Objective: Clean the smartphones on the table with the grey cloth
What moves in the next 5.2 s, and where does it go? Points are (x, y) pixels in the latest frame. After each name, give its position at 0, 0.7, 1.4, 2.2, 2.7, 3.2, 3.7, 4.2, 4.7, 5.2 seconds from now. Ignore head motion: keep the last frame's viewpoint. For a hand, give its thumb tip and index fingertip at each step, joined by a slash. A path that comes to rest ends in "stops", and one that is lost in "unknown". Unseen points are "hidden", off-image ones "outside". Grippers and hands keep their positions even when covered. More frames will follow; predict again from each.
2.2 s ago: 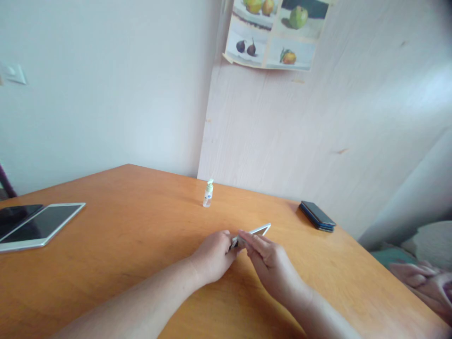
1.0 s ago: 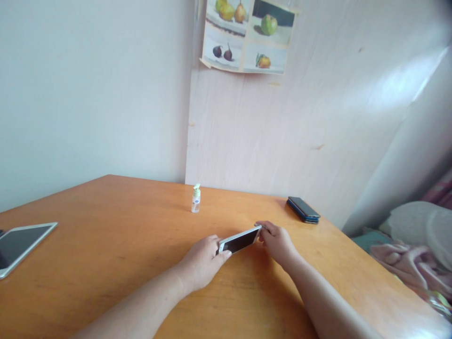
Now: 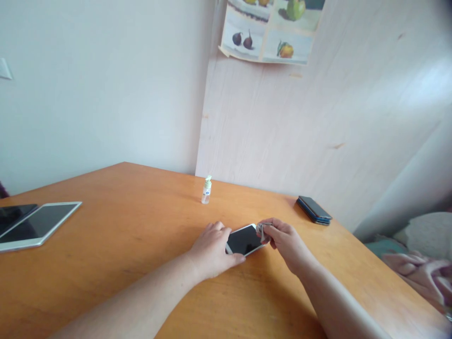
small grey cloth: (262, 231) (262, 232) (250, 228) (244, 228) (240, 236) (243, 239) (242, 247) (238, 244) (233, 238) (232, 238)
left hand: (243, 259)/(233, 243) (240, 269)/(235, 228) (239, 267)/(233, 221) (240, 268)/(232, 217) (241, 267)/(233, 220) (240, 266)/(234, 223) (239, 266)/(236, 232) (238, 265)/(236, 234) (238, 262)/(236, 233) (236, 260)/(236, 231)
right hand: (264, 228)/(258, 230) (265, 231)/(262, 232) (247, 245)/(239, 233) (245, 243)/(241, 230) (245, 253)/(238, 238) (247, 255)/(241, 241) (247, 263)/(239, 248) (246, 259)/(236, 246) (241, 257)/(230, 240) (237, 253)/(227, 239)

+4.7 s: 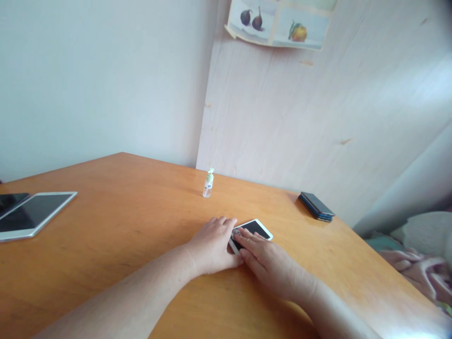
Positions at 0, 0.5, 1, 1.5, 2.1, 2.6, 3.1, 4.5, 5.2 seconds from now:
small grey cloth: (237, 233) (235, 233) (234, 237) (246, 235) (234, 234) (246, 225) (238, 233) (243, 243) (256, 227)
left hand: (241, 257)/(239, 228) (239, 255)/(239, 226) (243, 257)/(237, 218) (242, 261)/(237, 222) (240, 256)/(237, 219) (241, 260)/(237, 219) (240, 258)/(237, 219) (240, 248)/(235, 223) (237, 249)/(234, 221)
right hand: (245, 252)/(233, 235) (241, 248)/(230, 234) (242, 255)/(228, 241) (252, 250)/(240, 240) (240, 251)/(228, 236) (247, 245)/(243, 227) (245, 253)/(235, 235) (251, 259)/(240, 257) (260, 239)/(252, 228)

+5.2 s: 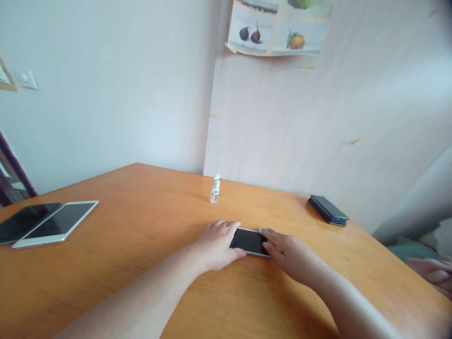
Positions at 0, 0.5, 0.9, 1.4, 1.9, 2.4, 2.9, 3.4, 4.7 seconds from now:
white smartphone: (250, 242) (250, 242) (249, 243) (253, 250) (259, 247) (258, 248) (257, 249) (260, 252) (254, 242)
small grey cloth: (263, 232) (260, 233) (247, 246) (253, 241) (243, 255) (240, 250) (237, 248) (268, 240) (252, 229)
left hand: (245, 254)/(241, 226) (246, 255)/(242, 229) (247, 256)/(242, 227) (250, 264)/(250, 232) (248, 265)/(247, 225) (244, 264)/(247, 226) (245, 264)/(247, 225) (246, 266)/(248, 228) (253, 267)/(244, 223)
right hand: (268, 244)/(260, 233) (264, 251)/(256, 237) (256, 263)/(245, 250) (258, 255)/(248, 245) (252, 266)/(239, 266) (248, 265)/(234, 261) (248, 263)/(233, 252) (270, 250)/(263, 242) (254, 244)/(250, 230)

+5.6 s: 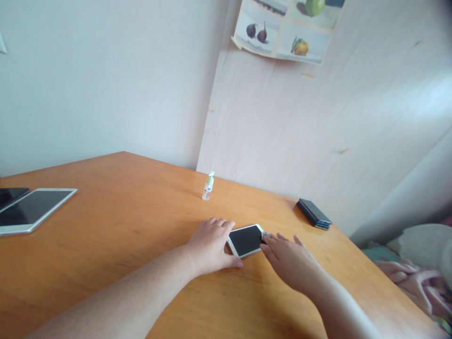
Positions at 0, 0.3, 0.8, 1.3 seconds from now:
small grey cloth: (266, 236) (243, 249) (238, 250) (238, 245)
left hand: (242, 268)/(236, 230) (240, 264)/(236, 234) (234, 260)/(235, 239) (238, 262)/(235, 238)
right hand: (264, 246)/(261, 238) (251, 268)/(238, 255) (248, 270)/(234, 262) (246, 262)/(234, 252)

